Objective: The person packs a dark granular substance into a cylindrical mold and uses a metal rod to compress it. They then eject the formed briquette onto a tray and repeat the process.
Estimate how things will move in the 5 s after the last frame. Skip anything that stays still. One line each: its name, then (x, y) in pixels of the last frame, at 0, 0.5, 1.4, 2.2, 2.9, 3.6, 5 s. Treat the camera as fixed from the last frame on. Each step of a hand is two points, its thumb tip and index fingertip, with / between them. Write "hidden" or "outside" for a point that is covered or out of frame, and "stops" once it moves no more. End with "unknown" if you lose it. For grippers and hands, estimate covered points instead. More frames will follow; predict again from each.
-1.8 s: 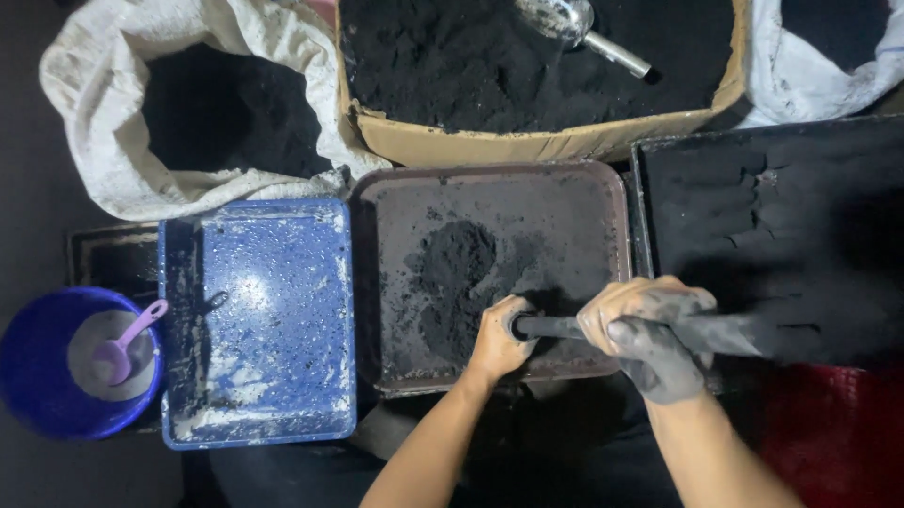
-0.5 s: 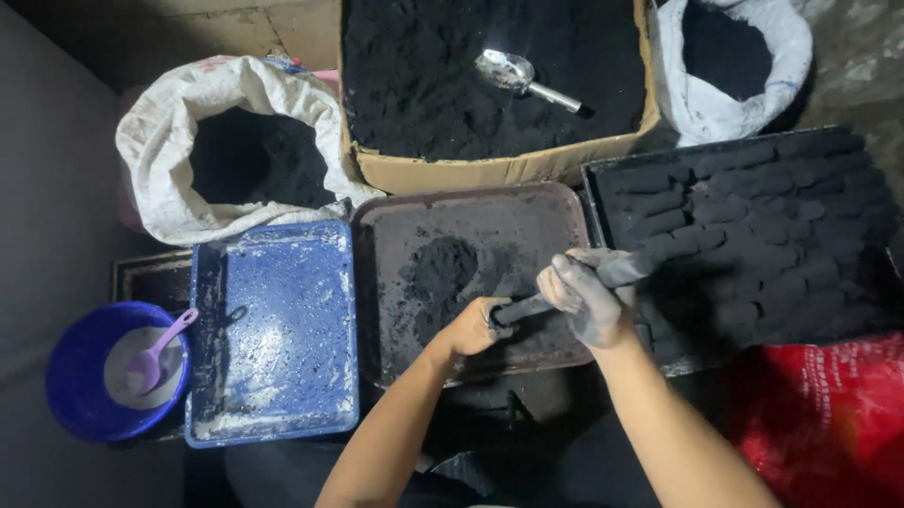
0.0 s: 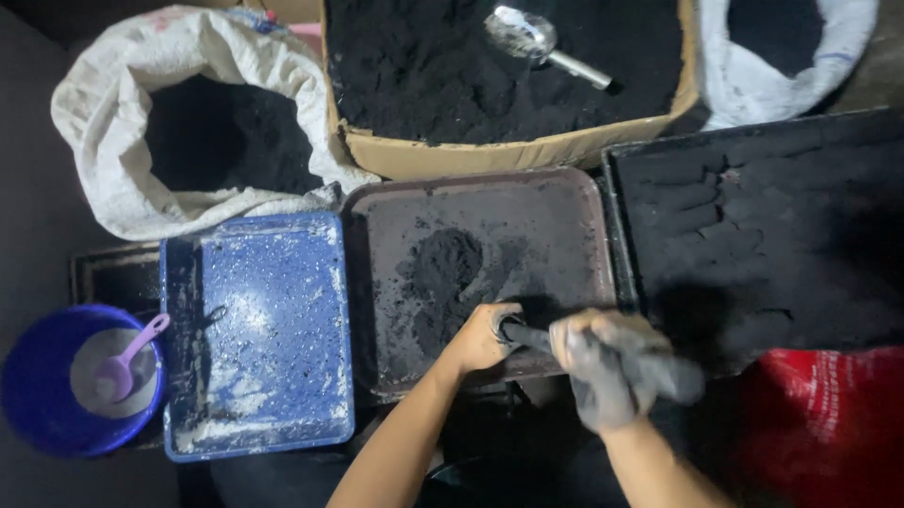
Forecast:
long dark metal rod: (582, 354) (563, 371) (562, 399) (558, 386) (575, 404) (556, 306) (582, 353)
right hand: (573, 333)/(592, 342) (568, 371)/(581, 402) (537, 382)/(552, 420) (562, 386)/(584, 425) (565, 398)/(589, 431) (535, 304)/(571, 325) (579, 327)/(569, 352)

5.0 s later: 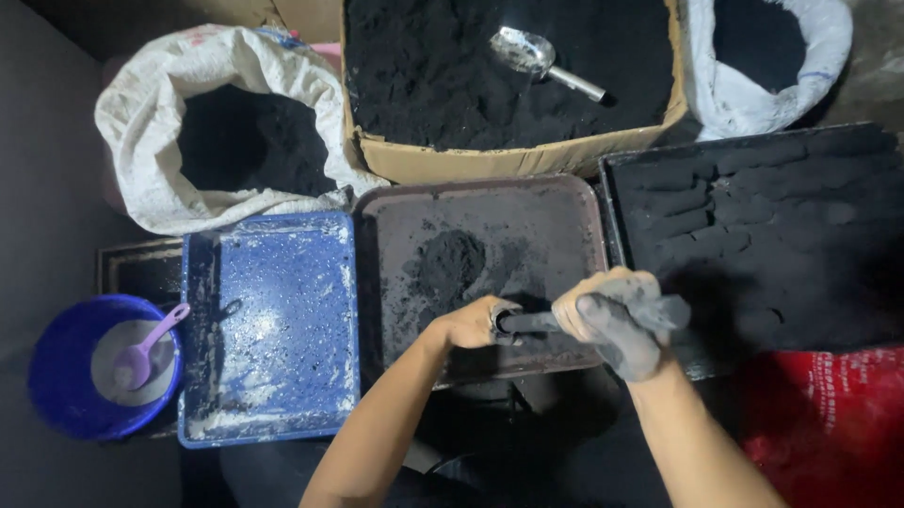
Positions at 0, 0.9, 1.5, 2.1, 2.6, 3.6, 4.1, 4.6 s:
long dark metal rod: (579, 320) (552, 325) (565, 378) (553, 286) (549, 279) (576, 317) (544, 278) (554, 319)
left hand: (526, 344)/(524, 333) (514, 332)/(511, 324) (519, 325)/(515, 322) (522, 319)/(513, 321) (511, 317)/(508, 316) (522, 326)/(516, 326) (508, 324)/(502, 323) (507, 321)/(510, 321)
right hand: (577, 298)/(567, 318) (568, 312)/(577, 335) (582, 360)/(580, 402) (540, 289)/(561, 320) (565, 270)/(576, 306) (580, 277)/(602, 334) (520, 277)/(559, 304) (582, 303)/(570, 336)

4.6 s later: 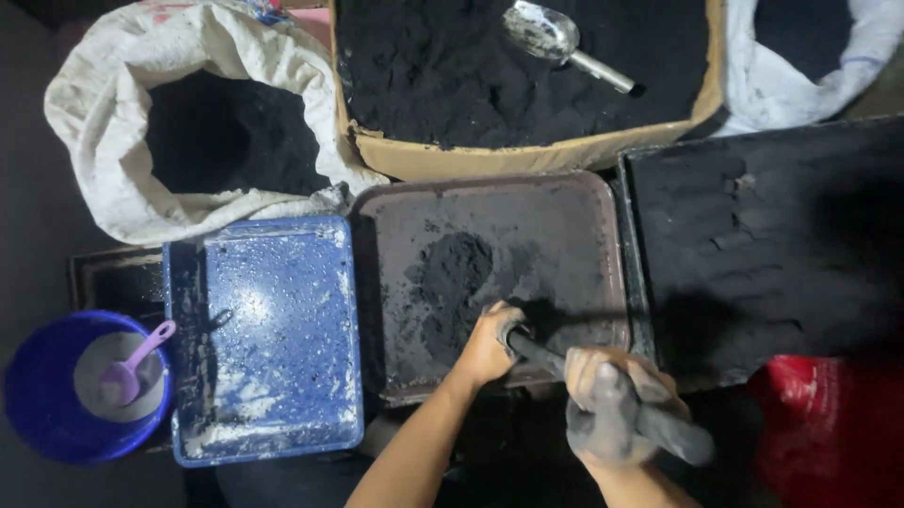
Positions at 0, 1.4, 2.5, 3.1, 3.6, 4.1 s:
long dark metal rod: (590, 387) (578, 350) (671, 464) (654, 498) (594, 464) (596, 373)
right hand: (624, 373)/(608, 408) (551, 361)/(599, 369) (691, 464)/(683, 499) outside (590, 472)/(627, 506) (592, 381)/(619, 404)

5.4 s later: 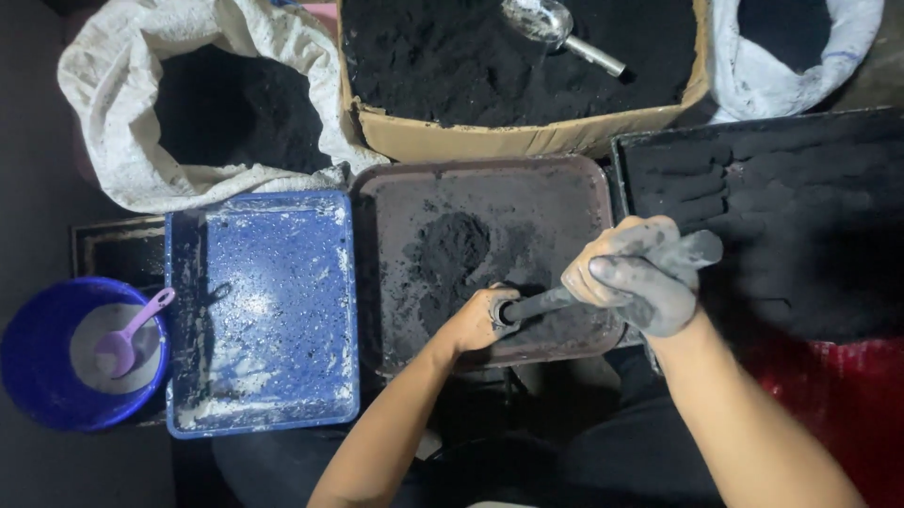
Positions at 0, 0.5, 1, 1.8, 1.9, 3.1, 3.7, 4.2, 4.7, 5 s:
long dark metal rod: (593, 285) (572, 294) (592, 332) (571, 332) (561, 322) (589, 322) (585, 301) (625, 336) (589, 321) (580, 319)
right hand: (596, 269)/(597, 259) (574, 298)/(597, 327) (612, 319)/(616, 367) (561, 323)/(582, 362) (557, 330)/(572, 366) (580, 316)/(609, 349) (584, 291)/(604, 309) (626, 330)/(646, 363) (571, 312)/(591, 346) (580, 319)/(614, 349)

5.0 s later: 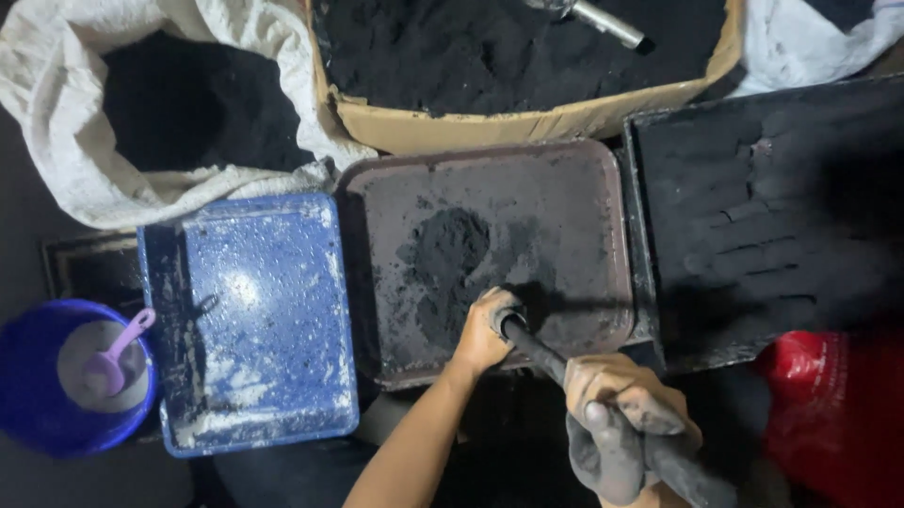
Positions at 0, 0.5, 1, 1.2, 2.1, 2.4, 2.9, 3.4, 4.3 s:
long dark metal rod: (593, 398) (639, 398) (619, 349) (586, 344) (660, 444) (625, 430) (585, 404) (613, 446) (585, 400)
right hand: (594, 404)/(634, 434) (660, 370)/(682, 404) (584, 366)/(634, 384) (560, 370)/(613, 381) (715, 431)/(690, 471) (592, 408)/(621, 461) (608, 408)/(611, 438) (642, 441)/(658, 489) (614, 430)/(611, 456)

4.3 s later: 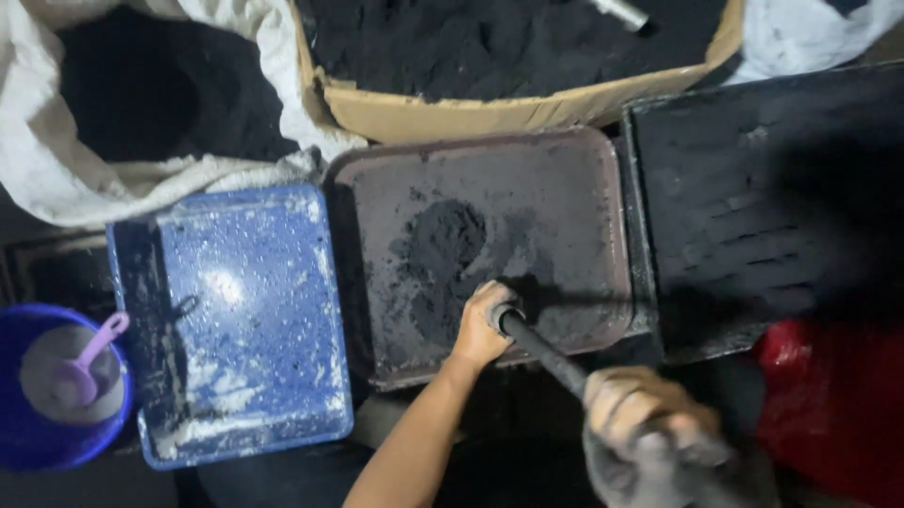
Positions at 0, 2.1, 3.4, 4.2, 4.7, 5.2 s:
long dark metal rod: (607, 399) (635, 359) (696, 393) (699, 434) (702, 469) (652, 385)
left hand: (516, 315)/(518, 315) (511, 314)/(520, 303) (520, 322)/(521, 311) (553, 353)/(525, 279) (540, 340)/(533, 322) (546, 335)/(535, 323)
right hand: (646, 435)/(636, 458) (615, 381)/(667, 387) outside unknown

